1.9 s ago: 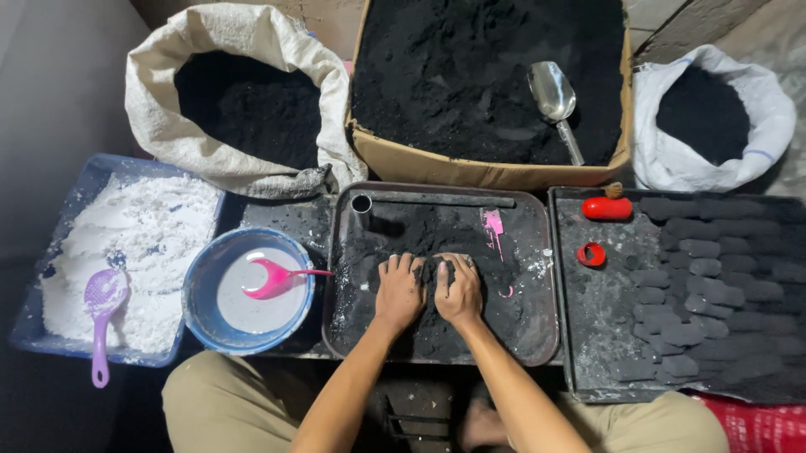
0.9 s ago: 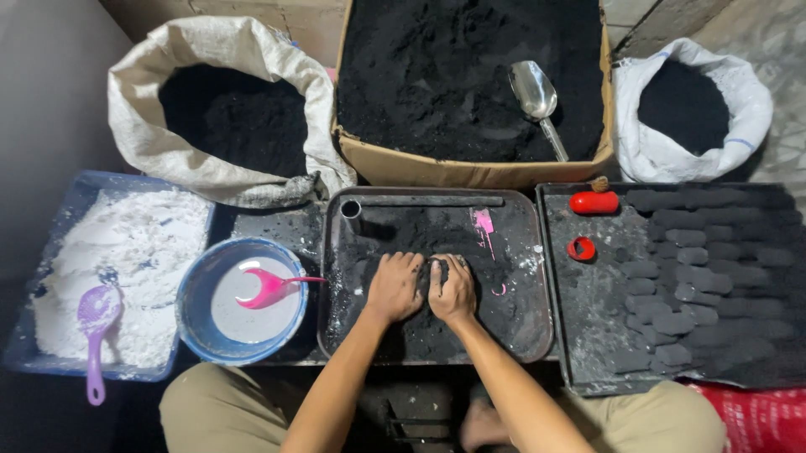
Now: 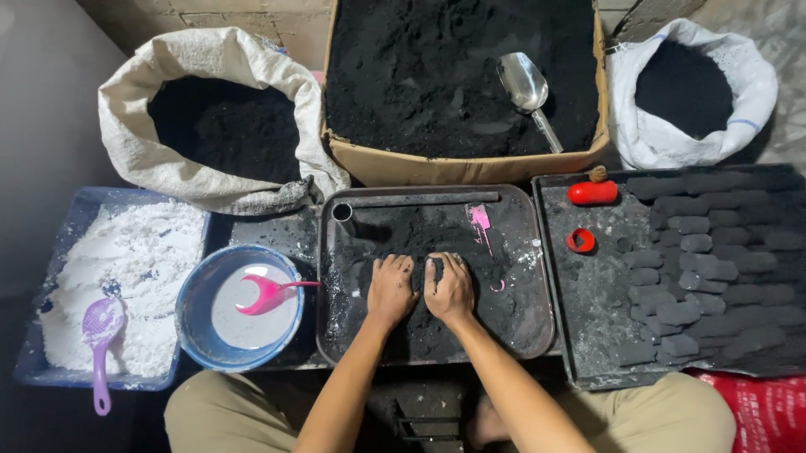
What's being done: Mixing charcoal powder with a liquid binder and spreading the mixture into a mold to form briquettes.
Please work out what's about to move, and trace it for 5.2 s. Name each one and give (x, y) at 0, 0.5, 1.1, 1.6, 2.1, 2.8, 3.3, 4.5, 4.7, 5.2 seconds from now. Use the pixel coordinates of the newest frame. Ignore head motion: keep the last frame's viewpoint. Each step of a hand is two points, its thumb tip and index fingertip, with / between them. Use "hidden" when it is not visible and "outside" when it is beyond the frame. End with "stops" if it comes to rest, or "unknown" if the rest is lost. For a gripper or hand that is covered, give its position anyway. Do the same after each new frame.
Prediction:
left hand: (416, 289)/(411, 265) (421, 269)/(407, 252) (419, 268)/(411, 257) (412, 262)/(409, 257) (412, 262)/(407, 254) (410, 261)/(406, 264) (412, 259)/(405, 263) (420, 267)/(411, 256) (415, 261)/(410, 259) (414, 262)/(409, 258)
right hand: (432, 261)/(428, 260) (420, 326)/(424, 265) (423, 290)/(420, 273) (431, 285)/(423, 264) (412, 319)/(407, 251) (425, 288)/(424, 268) (436, 251)/(438, 254) (431, 296)/(417, 255) (427, 289)/(421, 270) (420, 295)/(433, 237)

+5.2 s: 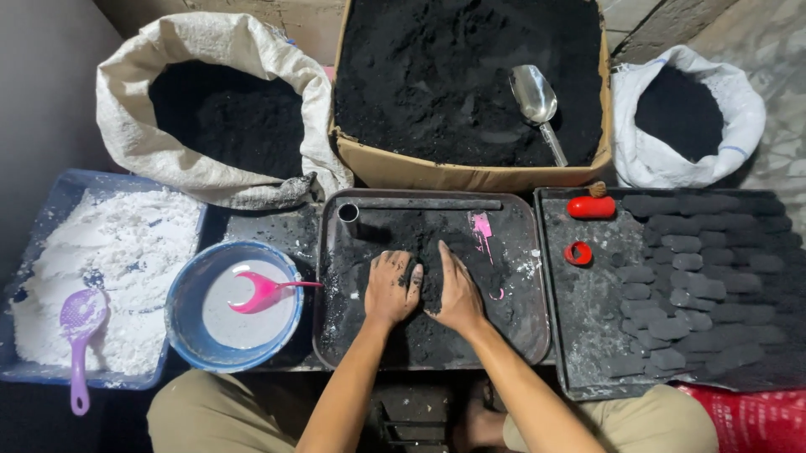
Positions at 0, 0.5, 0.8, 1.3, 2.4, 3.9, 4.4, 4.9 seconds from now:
mound of damp charcoal mixture: (428, 274) (425, 275) (424, 275) (446, 289) (424, 281) stops
left hand: (420, 266)/(413, 262) (421, 268)/(413, 261) (424, 270)/(413, 261) (427, 287)/(411, 255) (417, 289)/(410, 273) (432, 282)/(417, 257) (414, 280)/(411, 267) (414, 267)/(416, 255)
right hand: (423, 300)/(440, 243) (437, 304)/(428, 270) (433, 310)/(429, 270) (444, 324)/(474, 277) (441, 290)/(440, 264) (434, 285)/(423, 255) (432, 293)/(428, 271) (430, 297)/(436, 259)

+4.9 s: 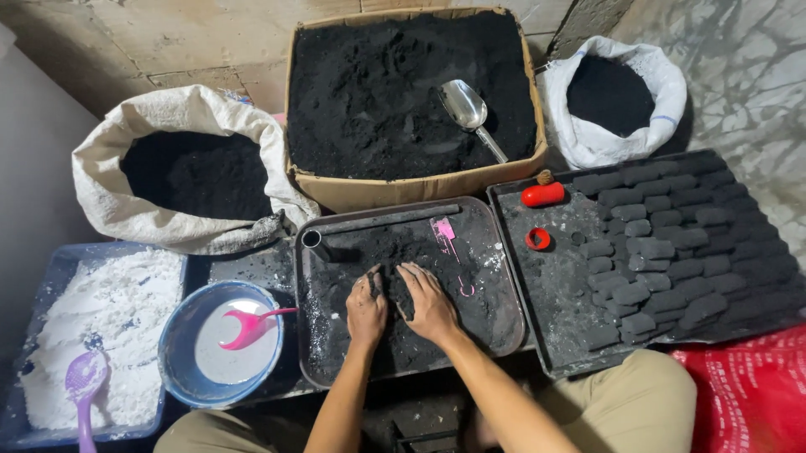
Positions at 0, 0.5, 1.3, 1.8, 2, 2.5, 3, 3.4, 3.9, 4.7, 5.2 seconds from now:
mound of damp charcoal mixture: (394, 289) (401, 287) (405, 286) (413, 275) (407, 280) (401, 280) (387, 286) (384, 285) (385, 285) (398, 296) (404, 309)
left hand: (379, 277)/(380, 266) (385, 290)/(381, 282) (382, 291)/(381, 267) (400, 259)/(410, 254) (401, 267)/(404, 272) (378, 268)/(379, 253) (379, 282)/(380, 272) (379, 284)/(377, 270) (379, 286)/(376, 272) (385, 268)/(387, 260) (380, 270)/(384, 253)
right hand: (400, 302)/(398, 266) (415, 288)/(412, 274) (417, 278)/(413, 265) (403, 290)/(418, 252) (405, 289)/(405, 264) (393, 300)/(410, 265) (402, 304)/(398, 279) (409, 274)/(405, 263) (410, 264)/(407, 267) (418, 271)/(408, 260) (419, 255)/(416, 253)

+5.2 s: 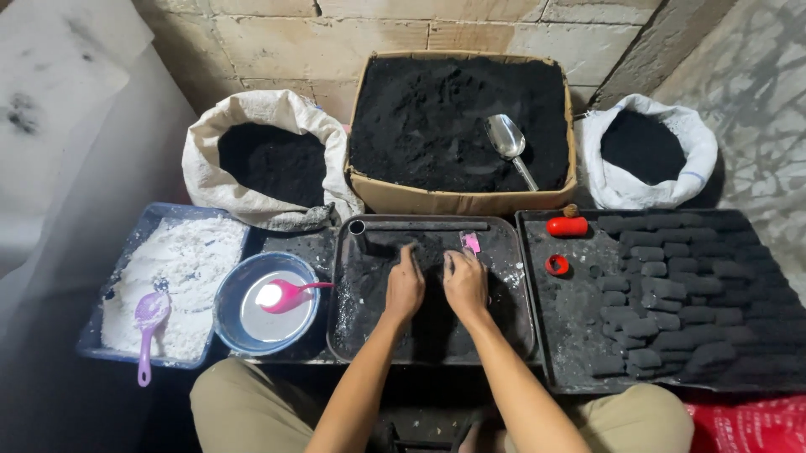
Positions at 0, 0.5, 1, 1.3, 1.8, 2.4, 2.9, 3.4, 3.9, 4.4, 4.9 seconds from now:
blue plastic bucket: (267, 303) (267, 303) (267, 303) (267, 303) (268, 299) (353, 273) (359, 276) (357, 274) (351, 281) stops
pink plastic ladle: (287, 296) (287, 296) (287, 296) (287, 296) (290, 288) (379, 266) (383, 259) (397, 265) (384, 295) (374, 306) (369, 277)
left hand: (412, 262)/(417, 248) (416, 275)/(414, 274) (365, 277)/(357, 269) (233, 295)/(214, 277) (228, 276)/(217, 283) (308, 244)/(306, 236) (313, 244)/(322, 233) (317, 241)/(316, 236) (312, 245)/(312, 243) (314, 250)/(316, 246) (312, 252)/(314, 250)
right hand: (448, 256)/(445, 254) (442, 272)/(440, 263) (377, 273)/(382, 268) (306, 292)/(314, 272) (306, 286)/(313, 280) (400, 267)/(404, 261) (402, 258)/(407, 257) (419, 269)/(426, 271) (398, 299)/(399, 301) (393, 307)/(390, 309) (392, 282)/(389, 282)

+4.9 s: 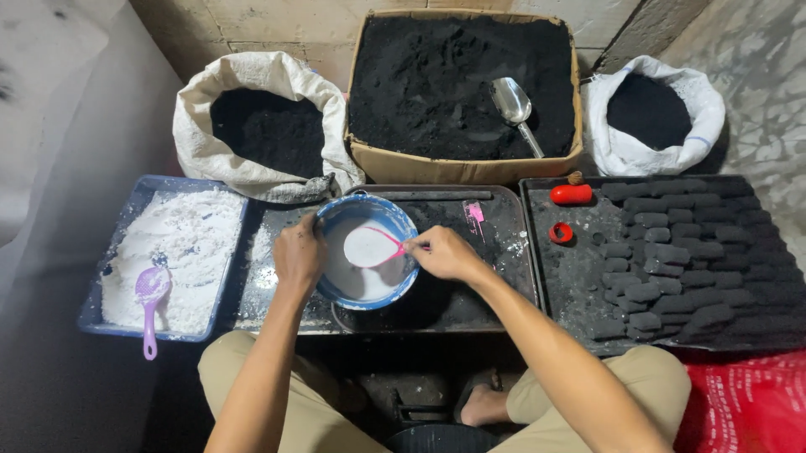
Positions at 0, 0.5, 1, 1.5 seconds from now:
blue plastic bucket: (364, 252) (363, 249) (362, 245) (310, 255)
pink plastic ladle: (375, 247) (372, 231) (382, 223) (416, 216)
left hand: (318, 222)/(319, 220) (319, 221)/(320, 219) (314, 218)/(316, 216) (255, 234)/(263, 241)
right hand: (403, 250)/(399, 250) (407, 233)/(398, 232) (421, 225)/(412, 225) (449, 220)/(441, 221)

